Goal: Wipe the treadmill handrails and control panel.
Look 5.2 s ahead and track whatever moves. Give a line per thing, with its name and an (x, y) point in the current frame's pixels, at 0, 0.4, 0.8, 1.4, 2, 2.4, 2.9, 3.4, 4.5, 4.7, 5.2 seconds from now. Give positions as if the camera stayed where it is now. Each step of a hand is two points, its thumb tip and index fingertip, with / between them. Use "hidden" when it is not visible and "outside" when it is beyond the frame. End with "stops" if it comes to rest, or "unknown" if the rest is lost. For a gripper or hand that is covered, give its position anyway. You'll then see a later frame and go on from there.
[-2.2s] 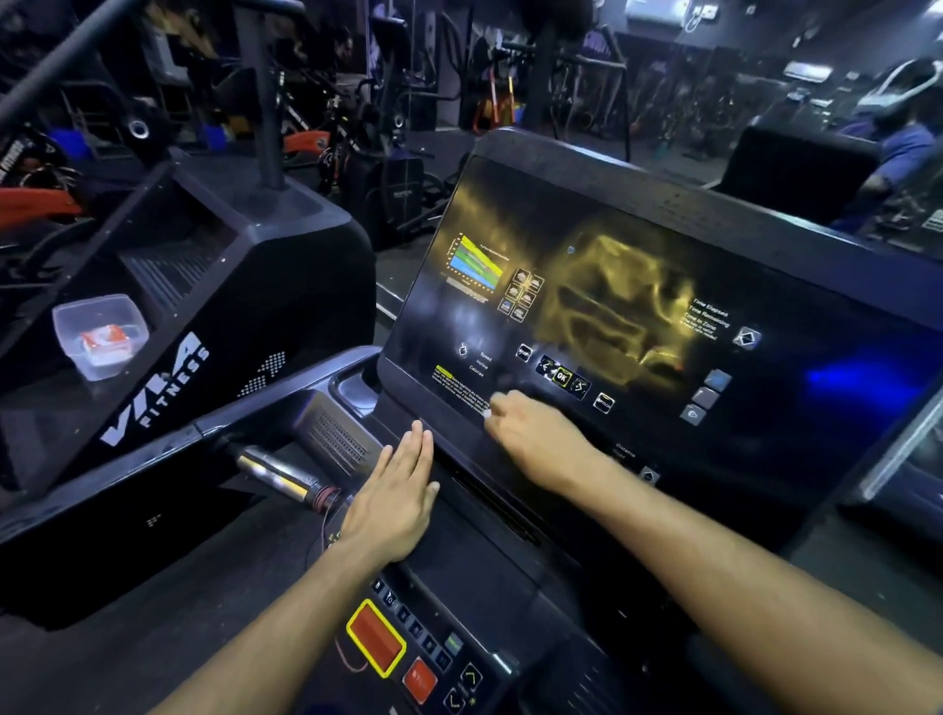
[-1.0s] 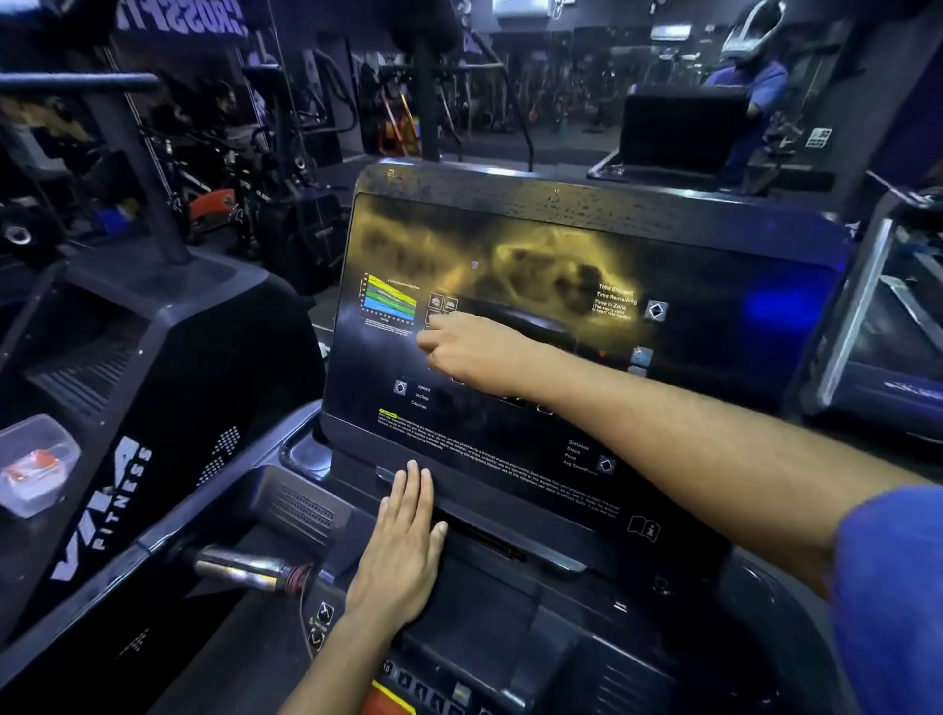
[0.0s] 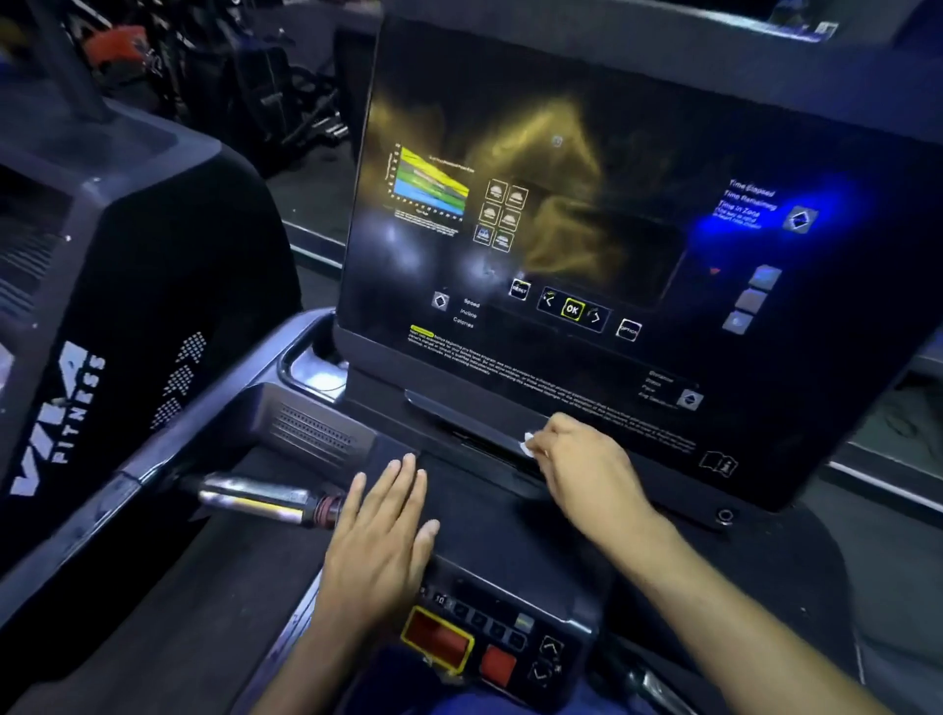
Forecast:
small white wipe: (528, 441) (569, 460) (613, 480) (640, 478) (364, 356) (341, 379) (222, 472) (290, 490) (215, 472) (228, 475) (265, 484)
left hand: (428, 517)/(417, 478) (422, 519)/(419, 479) (428, 522)/(422, 478) (430, 524)/(424, 482) (381, 550)/(393, 493) (218, 477)/(239, 435) (182, 436)/(209, 401) stops
right hand: (542, 456)/(531, 460) (445, 405)/(435, 396) (623, 493)/(613, 486) (638, 487)/(638, 480) (370, 363)/(373, 368) (347, 396)/(340, 391) (217, 477)/(209, 470) (296, 524)/(272, 508) (230, 460)/(208, 471) (258, 466)/(244, 474) (266, 505)/(254, 482)

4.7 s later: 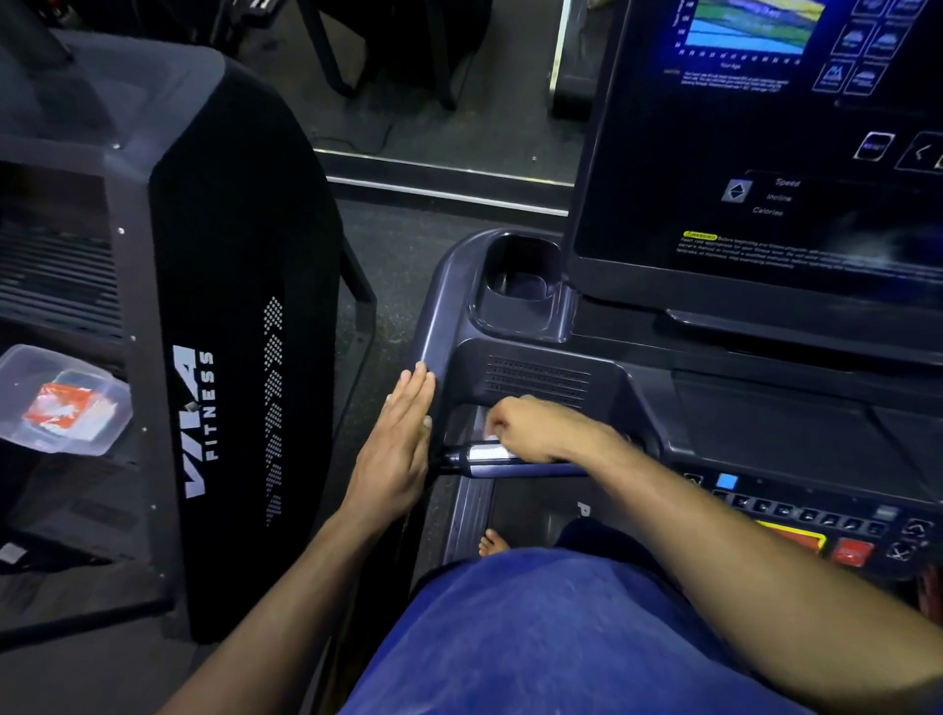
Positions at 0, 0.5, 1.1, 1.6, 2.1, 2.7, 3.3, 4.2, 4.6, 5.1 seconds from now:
small white wipe: (489, 445) (546, 446) (480, 363) hidden hidden (615, 509) (482, 506) (481, 499) (650, 562) (783, 548)
left hand: (423, 418)/(426, 376) (423, 419)/(426, 375) (425, 419)/(427, 376) (432, 418)/(428, 370) (427, 418)/(426, 372) (430, 419)/(429, 374) (427, 418)/(428, 372) (432, 418)/(430, 372) (428, 421)/(438, 380) (655, 477)/(665, 433)
right hand: (515, 429)/(495, 439) (558, 466)/(536, 448) (493, 366)/(489, 366) (566, 396)/(553, 402) (505, 403)/(496, 402) (608, 516)/(611, 519) (494, 499)/(488, 502) (497, 502)/(495, 492) (677, 566)/(675, 540) (804, 546)/(798, 526)

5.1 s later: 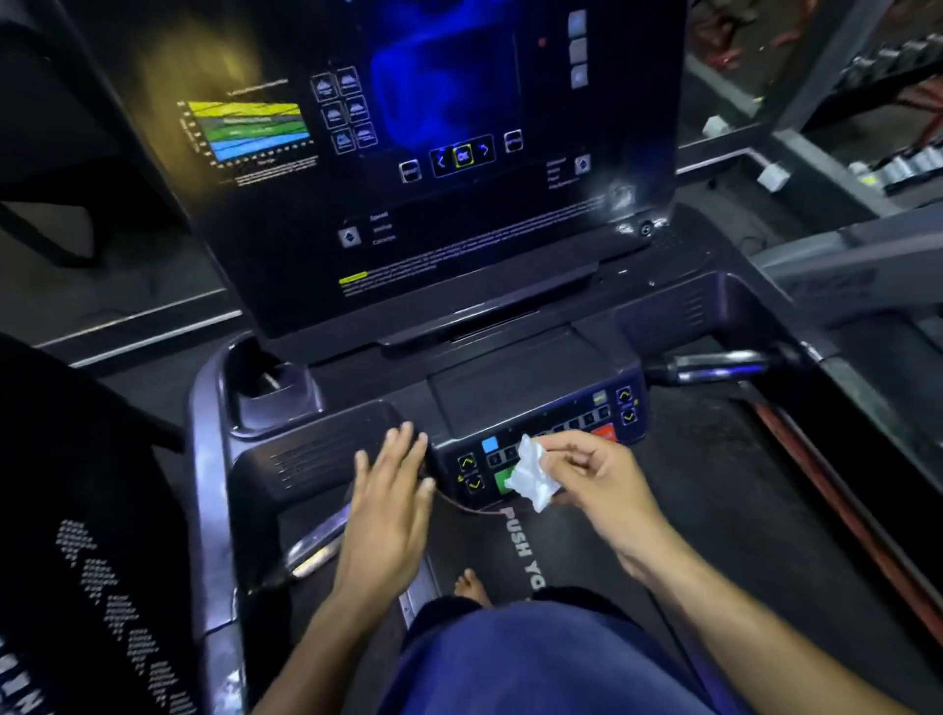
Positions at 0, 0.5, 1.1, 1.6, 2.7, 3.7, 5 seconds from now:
small white wipe: (530, 472) (734, 370) (748, 351) (757, 354) (736, 365) (695, 360) (712, 289)
left hand: (427, 478)/(425, 435) (618, 384)/(623, 337) (638, 370)/(644, 327) (638, 370)/(643, 329) (639, 369)/(643, 330) (639, 370)/(636, 325) (641, 368)/(631, 321)
right hand: (543, 461)/(530, 449) (735, 365)/(723, 354) (756, 365)/(742, 355) (766, 363)/(753, 348) (763, 381)/(752, 365) (706, 361)/(700, 353) (719, 292)/(714, 286)

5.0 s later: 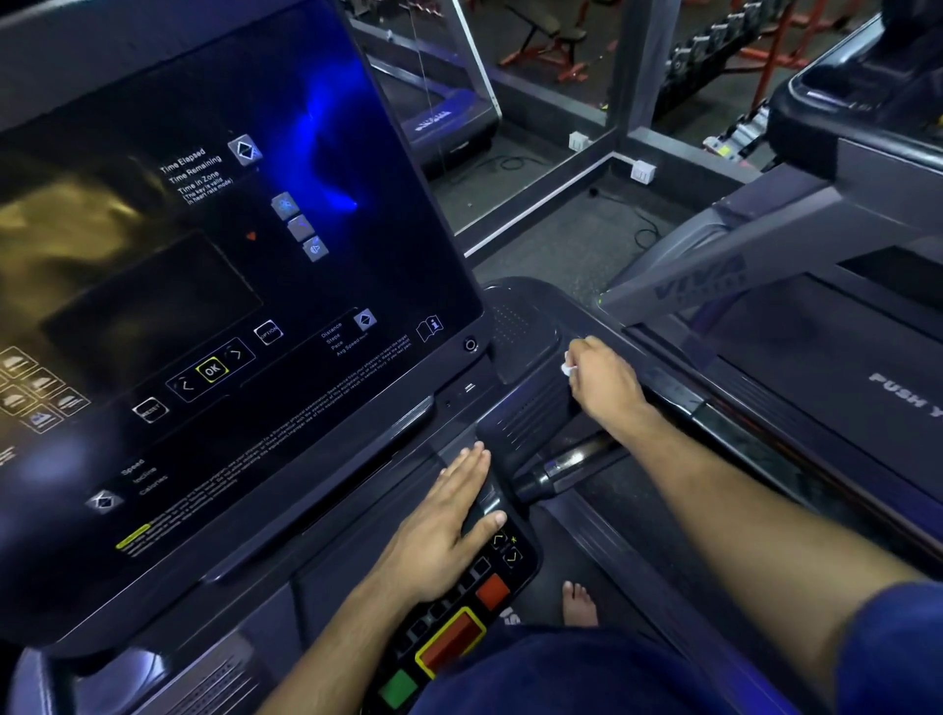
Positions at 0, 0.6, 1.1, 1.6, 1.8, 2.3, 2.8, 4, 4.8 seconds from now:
small white wipe: (569, 369) (498, 457) (501, 459) (502, 509) (515, 561) (477, 558) (509, 569) (420, 630) (422, 679)
left hand: (500, 513)/(484, 450) (502, 516)/(483, 451) (438, 567)/(430, 499) (383, 627)/(392, 544) (384, 620)/(392, 547) (329, 636)/(350, 571) (299, 650)/(319, 582) (278, 647)/(307, 584) (270, 658)/(295, 591)
right hand: (575, 371)/(570, 365) (511, 445)/(497, 448) (496, 448)/(490, 450) (512, 518)/(502, 520) (519, 572)/(511, 568) (468, 565)/(461, 562) (508, 574)/(502, 575) (422, 637)/(413, 640) (431, 698)/(417, 699)

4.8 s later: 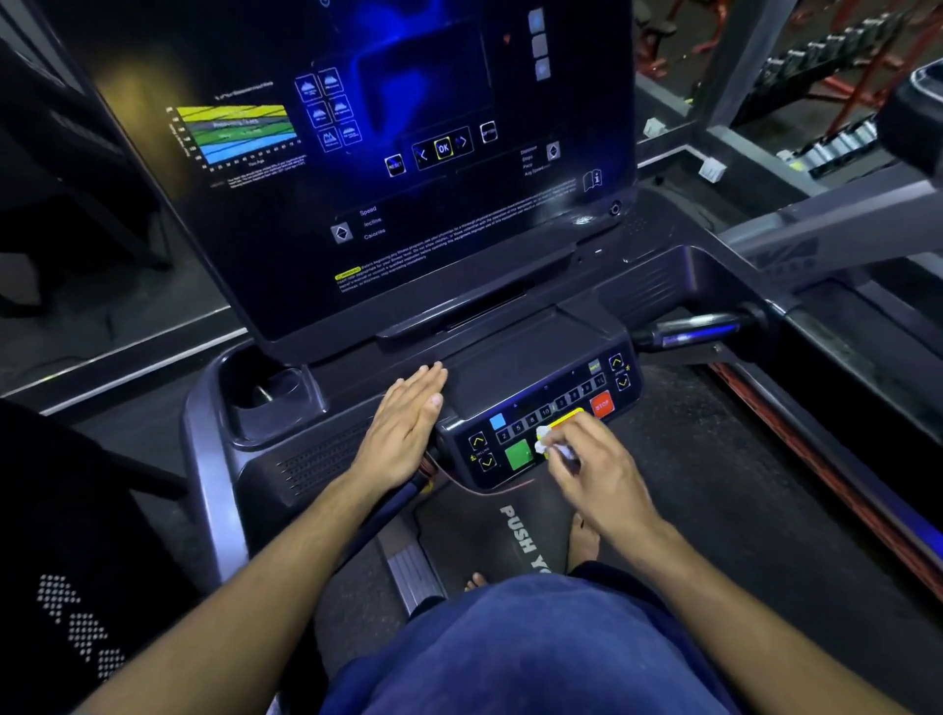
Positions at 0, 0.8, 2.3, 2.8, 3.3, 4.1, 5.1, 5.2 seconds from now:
small white wipe: (550, 441) (520, 371) (534, 326) (444, 383) (418, 409) (479, 395) (595, 315) (568, 322)
left hand: (434, 396)/(439, 371) (414, 439)/(403, 398) (414, 441)/(403, 394) (414, 442)/(402, 394) (407, 467)/(389, 426) (422, 435)/(411, 392) (533, 365)/(516, 337) (536, 362)/(520, 335)
right hand: (553, 457)/(546, 452) (538, 374)/(521, 370) (553, 336)/(539, 329) (461, 382)/(442, 383) (432, 405)/(419, 411) (491, 390)/(480, 393) (604, 313)/(586, 316) (580, 318)/(569, 322)

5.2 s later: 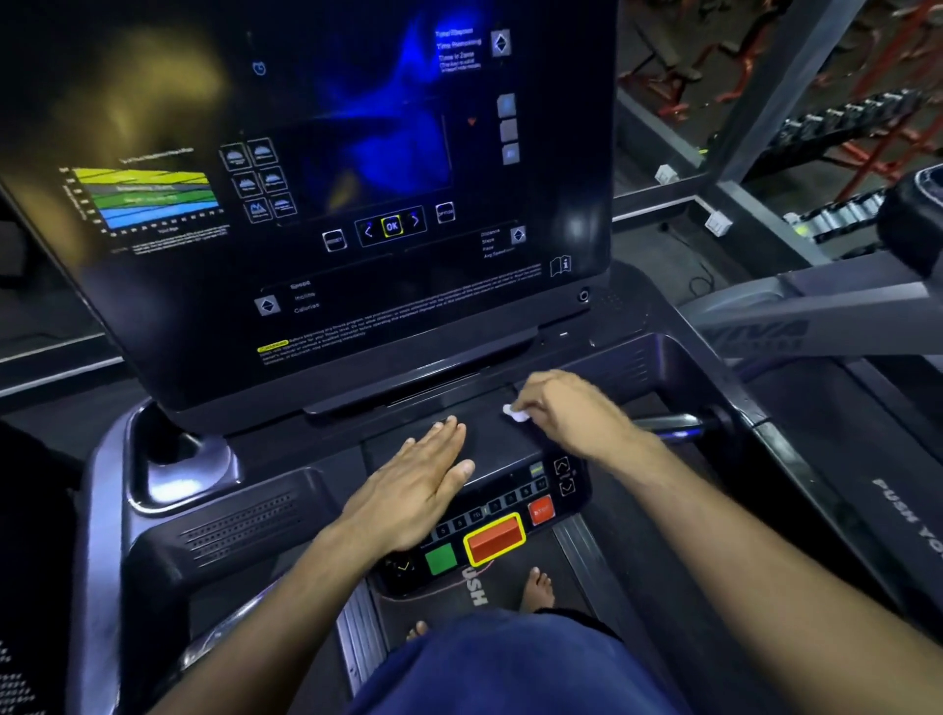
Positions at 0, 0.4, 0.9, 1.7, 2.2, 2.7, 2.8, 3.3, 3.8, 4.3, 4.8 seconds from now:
small white wipe: (517, 413) (542, 376) (573, 441) (665, 575) outside outside outside outside outside outside outside
left hand: (467, 467)/(462, 423) (471, 466)/(462, 422) (473, 468)/(466, 421) (559, 541)/(556, 474) outside outside outside outside outside outside outside
right hand: (530, 411)/(519, 412) (553, 377)/(542, 379) (581, 452)/(568, 448) (678, 575)/(668, 579) outside outside outside outside outside outside outside

